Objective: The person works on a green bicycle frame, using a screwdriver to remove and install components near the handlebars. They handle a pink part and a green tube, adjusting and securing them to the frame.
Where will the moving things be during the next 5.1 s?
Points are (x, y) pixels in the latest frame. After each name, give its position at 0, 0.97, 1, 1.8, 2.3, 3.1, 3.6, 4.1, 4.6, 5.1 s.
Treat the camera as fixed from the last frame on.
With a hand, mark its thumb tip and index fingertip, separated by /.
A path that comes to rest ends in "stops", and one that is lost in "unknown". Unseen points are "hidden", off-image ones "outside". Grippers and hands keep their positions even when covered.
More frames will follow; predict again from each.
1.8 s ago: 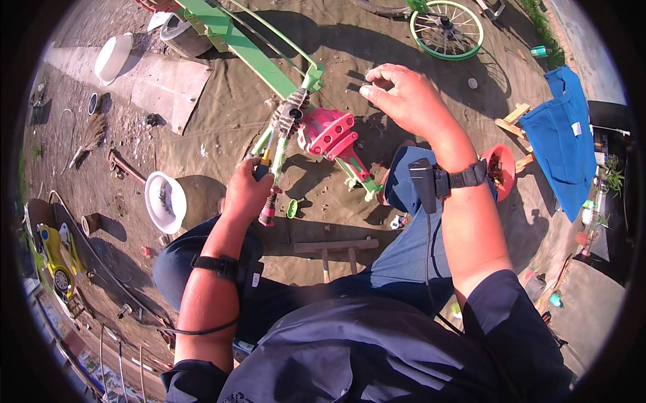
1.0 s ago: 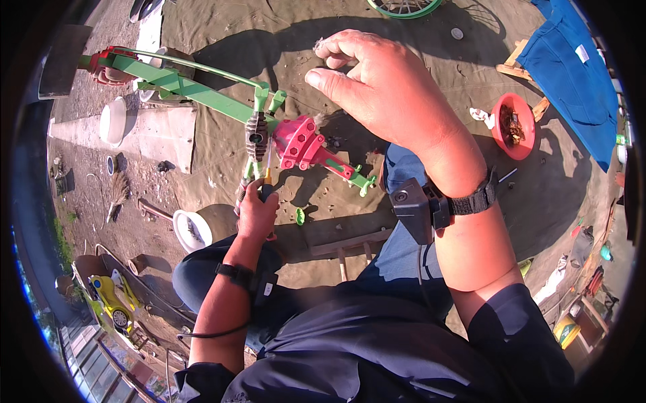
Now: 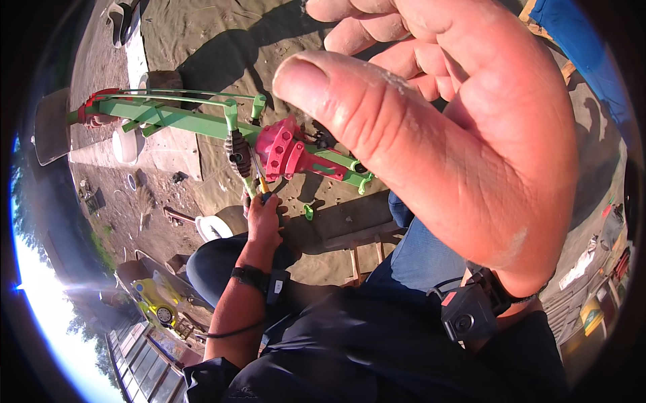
yellow and black screwdriver: (262, 182) (257, 180) (257, 180) (262, 170) (260, 197) (205, 170) (210, 167) (209, 163) (208, 168) (208, 177)
green bicycle frame with pink parts: (224, 129) (224, 129) (224, 129) (224, 129) (224, 129) (229, 132) (233, 130) (232, 131) (233, 131) (240, 127)
left hand: (274, 195)/(275, 195) (265, 191)/(267, 189) (264, 191)/(266, 189) (267, 168)/(270, 171) (269, 210)/(271, 208) (204, 184)/(202, 171) (206, 180)/(206, 169) (204, 174)/(204, 164) (204, 180)/(203, 170) (204, 190)/(201, 179)
right hand: (349, 138)/(356, 70) (311, 134)/(321, 74) (310, 132)/(320, 73) (304, 116)/(317, 60) (269, 128)/(284, 86) (247, 126)/(262, 110) (251, 124)/(263, 110) (247, 125)/(258, 109) (246, 127)/(257, 112) (253, 120)/(258, 113)

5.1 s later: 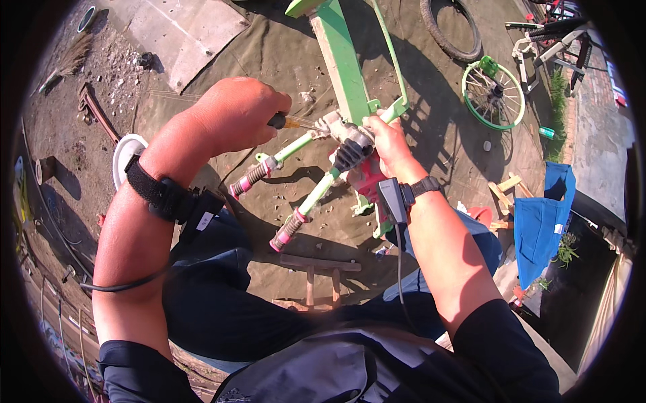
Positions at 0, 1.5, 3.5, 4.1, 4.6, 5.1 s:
yellow and black screwdriver: (292, 123) (246, 128) (256, 132) (259, 134) (265, 137) (317, 189)
left hand: (264, 131)/(272, 113) (254, 154)/(254, 161) (268, 159)/(266, 162) (271, 158)/(269, 167) (277, 163)/(273, 171) (318, 215)/(303, 207)
right hand: (368, 118)/(367, 113) (354, 140)/(350, 144) (346, 158)/(354, 142) (345, 154)/(351, 144) (365, 135)/(364, 141) (363, 143)/(373, 126)

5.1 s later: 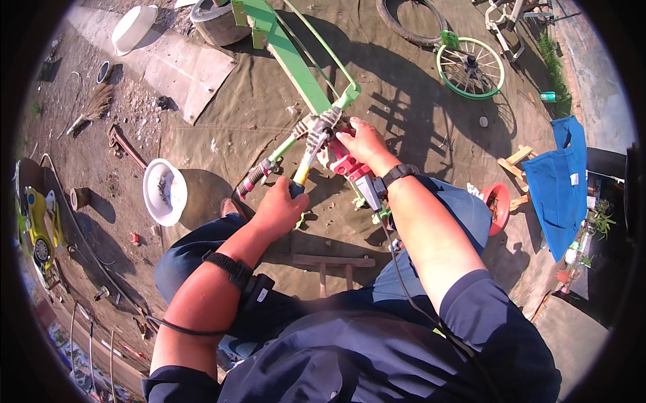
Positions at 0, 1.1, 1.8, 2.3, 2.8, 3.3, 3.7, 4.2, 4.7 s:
yellow and black screwdriver: (301, 175) (309, 165) (305, 160) (298, 165) (304, 170) (308, 159) (312, 150) (315, 132) (316, 116)
left hand: (303, 197)/(293, 193) (316, 176)/(305, 183) (310, 173)/(292, 178) (308, 175)/(286, 176) (313, 179)/(295, 190) (314, 167)/(302, 179) (322, 159)/(309, 171) (320, 150)/(316, 152) (302, 131)/(309, 118)
right hand: (340, 134)/(350, 120) (329, 136)/(340, 127) (329, 137)/(339, 131) (327, 140)/(340, 139) (328, 139)/(336, 142) (330, 138)/(339, 143) (325, 144)/(336, 136) (320, 146)/(330, 152) (321, 157)/(333, 151)

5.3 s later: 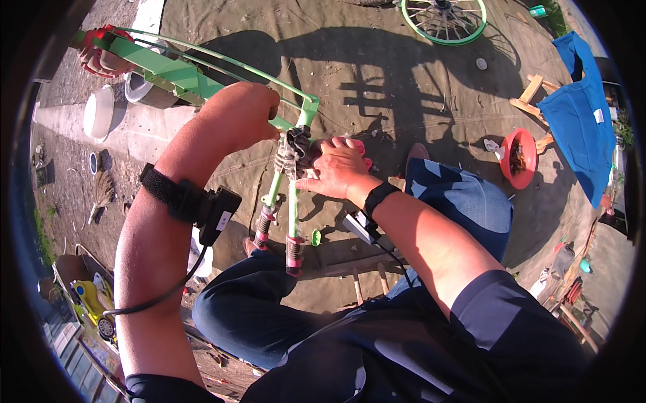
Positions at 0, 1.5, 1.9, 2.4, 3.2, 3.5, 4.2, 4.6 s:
yellow and black screwdriver: (277, 129) (263, 222) (274, 223) (270, 225) (260, 221) (257, 217) (246, 217) (245, 216)
green bicycle frame with pink parts: (282, 123) (279, 137) stops
left hand: (273, 136)/(264, 116) (269, 239)/(264, 230) (281, 242)/(271, 231) (277, 240)/(267, 231) (270, 238)/(259, 230) (267, 235)/(256, 228) (258, 233)/(248, 227) (257, 234)/(248, 227)
right hand: (304, 185)/(323, 172) (303, 174)/(304, 162) (301, 166)/(302, 162) (305, 158)/(309, 155) (295, 183)/(304, 192) (298, 198)/(303, 201) (291, 225)/(311, 230) (299, 201)/(306, 198)

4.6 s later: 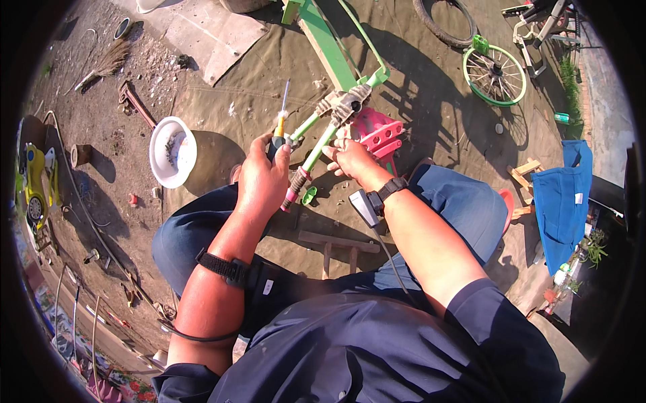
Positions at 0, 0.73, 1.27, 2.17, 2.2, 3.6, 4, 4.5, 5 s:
yellow and black screwdriver: (280, 127) (283, 128) (285, 129) (288, 129) (288, 129) (295, 135) (304, 124) (359, 97) (356, 97)
left hand: (285, 148)/(272, 141) (287, 149)/(274, 141) (288, 151)/(276, 143) (290, 151)/(278, 143) (290, 151)/(278, 143) (297, 157)/(283, 146) (306, 148)/(292, 131) (352, 113)/(351, 93) (347, 107)/(349, 92)
right hand: (323, 148)/(327, 150) (345, 108)/(346, 111) (344, 108)/(346, 113) (341, 112)/(343, 121) (341, 112)/(343, 121) (355, 107)/(365, 111) (358, 106)/(362, 111) (358, 114)/(360, 118) (359, 115)/(360, 121)

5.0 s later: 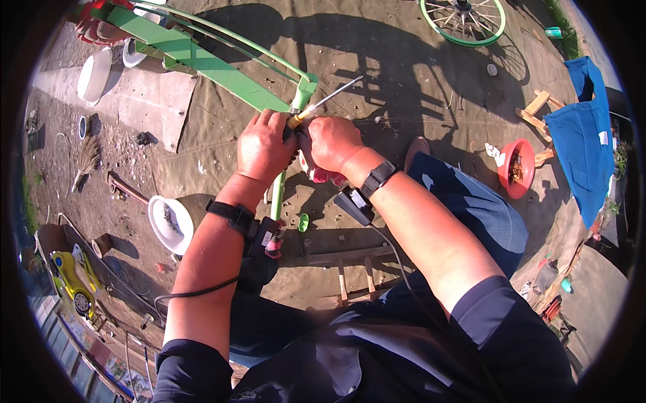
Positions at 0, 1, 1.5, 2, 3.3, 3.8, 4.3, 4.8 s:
yellow and black screwdriver: (296, 120) (290, 113) (291, 108) (289, 107) (283, 186) (284, 182) (288, 180) (290, 179)
green bicycle frame with pink parts: (274, 105) (269, 101) (265, 96) (262, 94) (280, 107) stops
left hand: (291, 136)/(285, 118) (285, 128)/(280, 114) (286, 127)/(280, 112) (289, 126)/(279, 112) (291, 200)/(276, 184) (291, 192)/(289, 185) (298, 191)/(287, 191) (297, 184)/(300, 193)
right hand: (308, 138)/(314, 141) (299, 134)/(314, 127) (306, 133)/(317, 129) (305, 131)/(313, 127) (304, 129)/(310, 123) (305, 125)/(311, 121) (302, 130)/(314, 129) (301, 130)/(309, 132)

